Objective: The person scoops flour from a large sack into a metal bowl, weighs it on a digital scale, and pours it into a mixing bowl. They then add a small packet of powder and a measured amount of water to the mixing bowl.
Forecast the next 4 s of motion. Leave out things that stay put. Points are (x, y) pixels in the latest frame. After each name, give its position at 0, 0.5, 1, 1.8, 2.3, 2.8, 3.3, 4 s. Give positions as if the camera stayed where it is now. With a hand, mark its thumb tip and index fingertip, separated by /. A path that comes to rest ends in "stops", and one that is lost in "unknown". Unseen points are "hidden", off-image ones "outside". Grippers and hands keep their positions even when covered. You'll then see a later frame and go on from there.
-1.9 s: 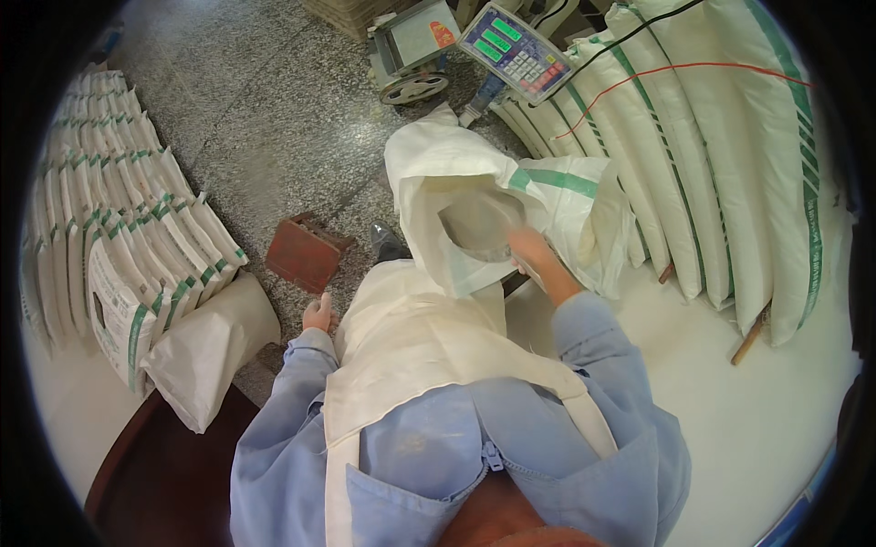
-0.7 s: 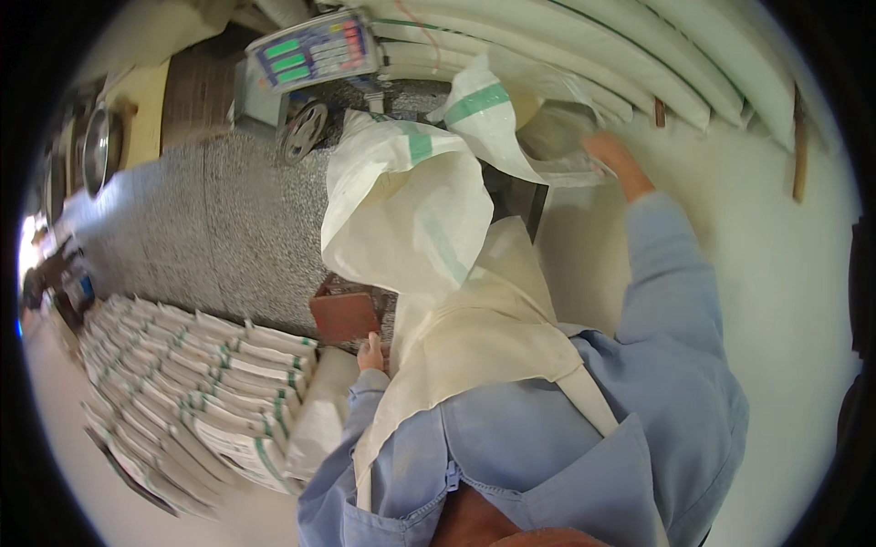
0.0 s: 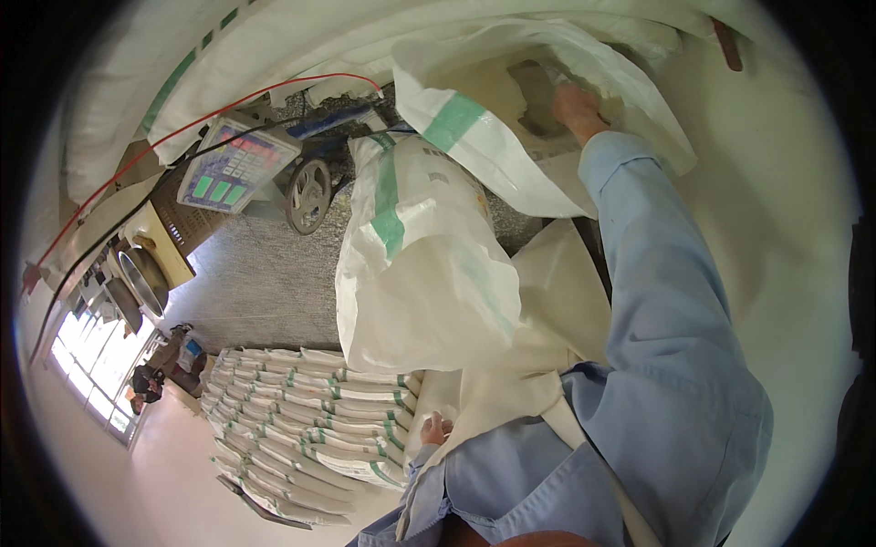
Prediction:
metal flour scoop: (539, 97) (493, 96) (532, 108) (606, 112) (562, 228) (482, 238) (485, 246) (519, 252)
left hand: (434, 412)/(445, 418) (427, 408)/(434, 413) (417, 391)/(424, 398) (419, 377)/(429, 380) (432, 369)/(445, 372) (436, 372)/(453, 372) (432, 366)/(447, 365) (429, 362)/(443, 362)
right hand: (559, 101)/(561, 98) (514, 119)/(515, 116) (592, 114)/(598, 111) (673, 149)/(666, 147) (642, 251)/(641, 240) (533, 242)/(554, 226) (549, 253)/(562, 242) (585, 263)/(584, 245)

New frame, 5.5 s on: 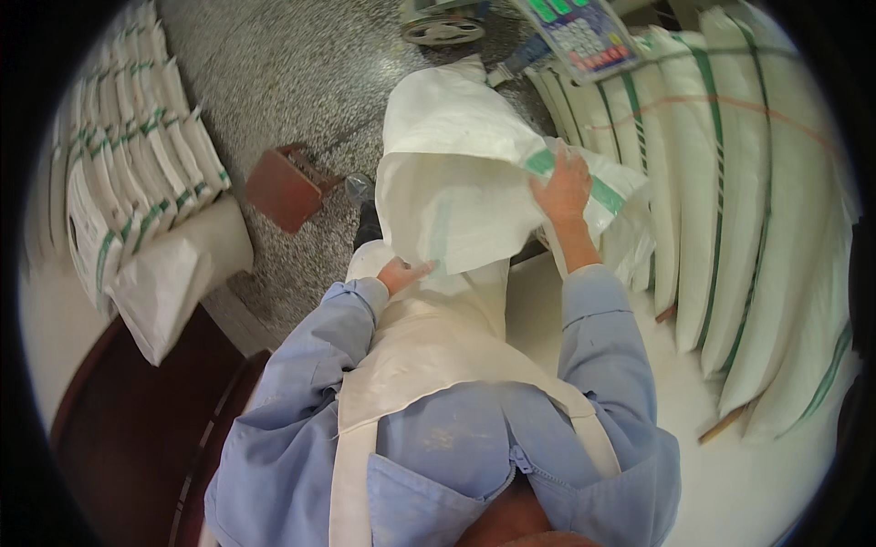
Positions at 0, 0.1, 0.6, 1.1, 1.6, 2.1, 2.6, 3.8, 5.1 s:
white flour sack with green stripes and red logo: (456, 171) (462, 166) (452, 134) (335, 91) (106, 75) hidden hidden hidden hidden
left hand: (429, 264)/(421, 260) (433, 262)/(426, 262) (421, 248)/(418, 249) (274, 178)/(294, 180) (41, 222)/(48, 213) unknown
right hand: (537, 176)/(563, 144) (542, 154)/(560, 129) (581, 90)/(569, 83) outside unknown

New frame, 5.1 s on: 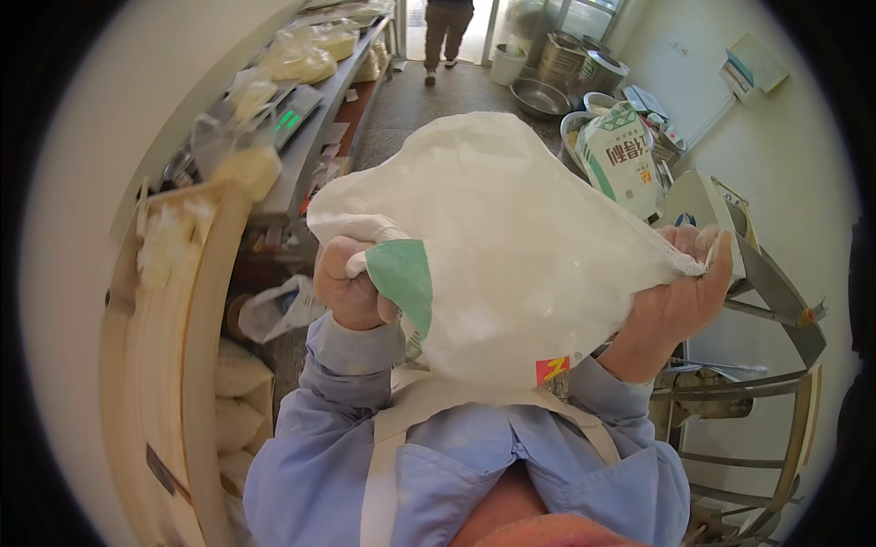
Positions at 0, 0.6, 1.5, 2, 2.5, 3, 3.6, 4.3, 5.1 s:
white flour sack with green stripes and red logo: (493, 253) (511, 24) outside (595, 4) (616, 14) (616, 13) (614, 13) (613, 19) (611, 22)
left hand: (377, 297)/(375, 292) (425, 11)/(415, 17) outside unknown
right hand: (731, 255)/(710, 292) (571, 5)/(564, 17) outside unknown

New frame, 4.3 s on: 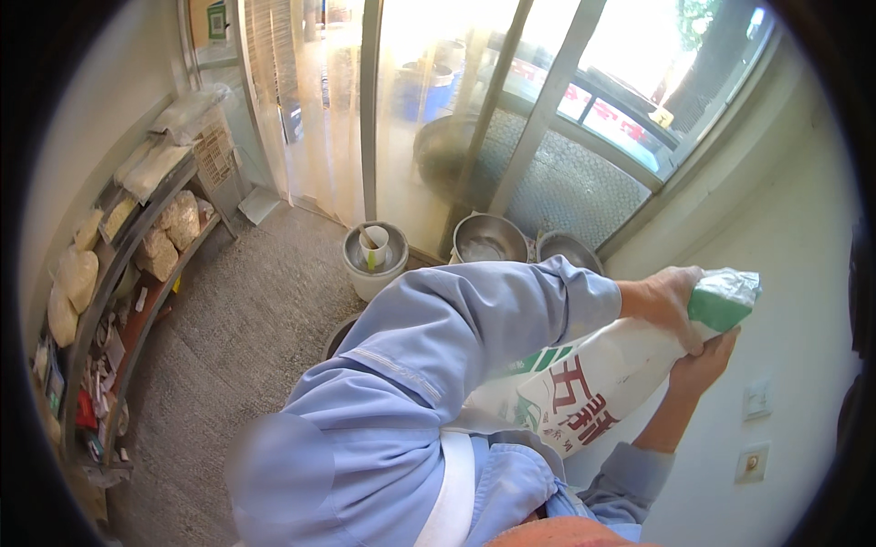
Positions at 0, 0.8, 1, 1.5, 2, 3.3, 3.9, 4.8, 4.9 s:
white flour sack with green stripes and red logo: (595, 376) (556, 404) (552, 409) (571, 386) (559, 394) (513, 351) (504, 378) (509, 357) (508, 355)
left hand: (696, 351)/(712, 296) (665, 390)/(681, 375) (651, 429)/(670, 410) (674, 279)/(674, 278) (436, 355)/(450, 368) (497, 215)/(502, 227) (578, 413)/(567, 394) (600, 430)/(595, 413) (603, 427)/(597, 410)
right hand: (715, 331)/(722, 306) (617, 352)/(668, 349) (622, 361)/(663, 356) (641, 337)/(664, 331) (670, 303)/(673, 306) (695, 374)/(698, 369) (501, 381)/(504, 390) (518, 396)/(514, 393) (531, 399)/(526, 395)

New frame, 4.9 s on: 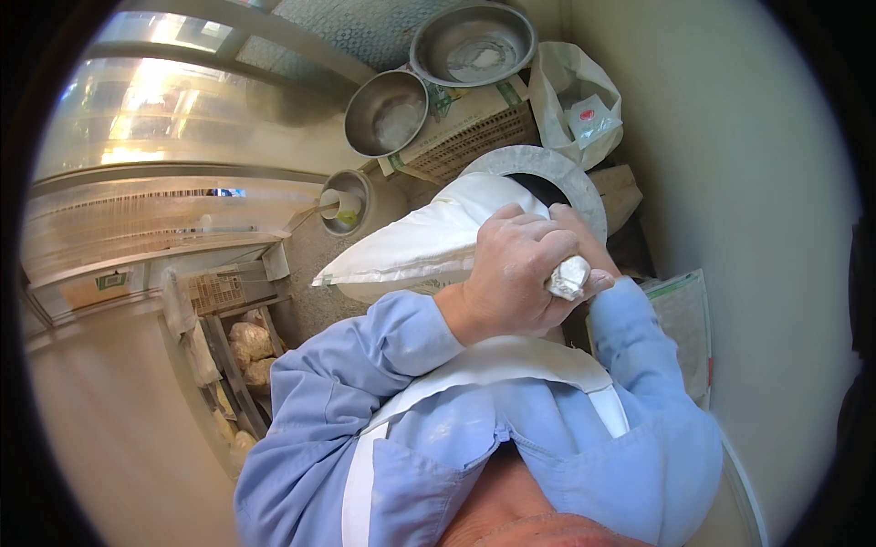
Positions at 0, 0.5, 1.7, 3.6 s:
white flour sack with green stripes and red logo: (438, 243) (437, 249) (445, 296) (483, 249)
left hand: (598, 281)/(561, 270) (610, 295)/(582, 269) (320, 256)/(330, 282) (280, 274)/(283, 264)
right hand: (550, 224)/(544, 220) (527, 271)/(544, 242) (619, 228)/(599, 224) unknown

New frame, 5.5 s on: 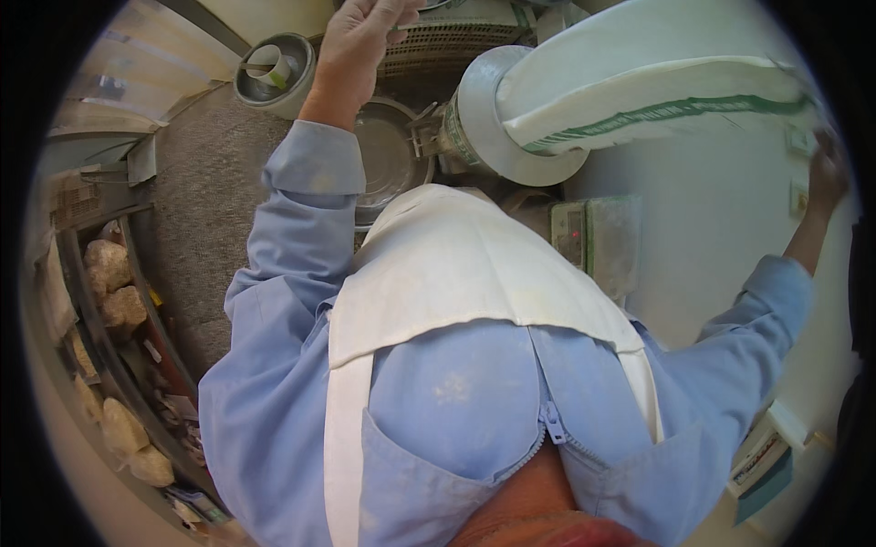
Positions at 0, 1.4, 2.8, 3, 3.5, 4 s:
white flour sack with green stripes and red logo: (650, 82) (715, 145) (351, 133) (356, 151) (335, 163) (324, 193)
left hand: outside (560, 143)/(572, 115) (358, 346)/(353, 359) (386, 353)/(378, 364) (391, 384)/(393, 390) (339, 402)/(342, 406)

